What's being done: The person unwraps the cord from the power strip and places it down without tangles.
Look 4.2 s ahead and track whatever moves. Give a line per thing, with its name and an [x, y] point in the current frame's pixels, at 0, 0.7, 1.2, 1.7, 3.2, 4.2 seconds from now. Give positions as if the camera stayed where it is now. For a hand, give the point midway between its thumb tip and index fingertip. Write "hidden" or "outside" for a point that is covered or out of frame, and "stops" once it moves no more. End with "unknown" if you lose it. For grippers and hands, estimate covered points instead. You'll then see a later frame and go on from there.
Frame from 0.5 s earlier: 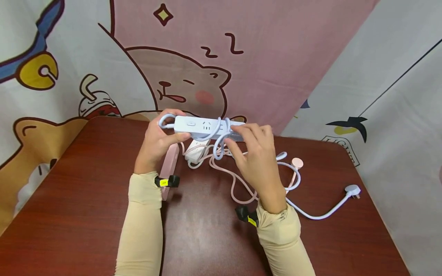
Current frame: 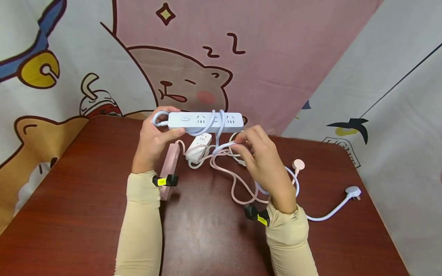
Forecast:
light blue power strip with cord: [206, 121] [199, 119] [198, 120] [202, 126] [202, 124] [197, 116]
left hand: [186, 121] [179, 120] [177, 121] [181, 125] [183, 124] [178, 117]
right hand: [239, 146] [244, 150] [251, 143] [260, 137] [279, 130] [269, 149]

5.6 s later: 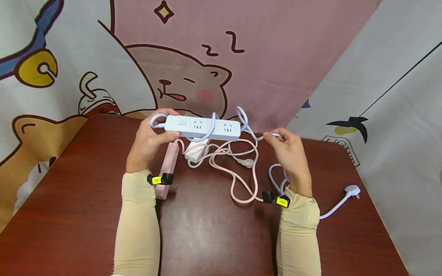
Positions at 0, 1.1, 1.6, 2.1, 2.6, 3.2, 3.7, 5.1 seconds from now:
light blue power strip with cord: [203, 127] [200, 126] [198, 121] [197, 115] [203, 129] [204, 142] [202, 152] [180, 127]
left hand: [183, 125] [184, 124] [183, 120] [177, 116] [185, 128] [188, 139] [187, 146] [168, 129]
right hand: [270, 136] [287, 127] [288, 136] [279, 137] [290, 127] [307, 124] [323, 122] [272, 143]

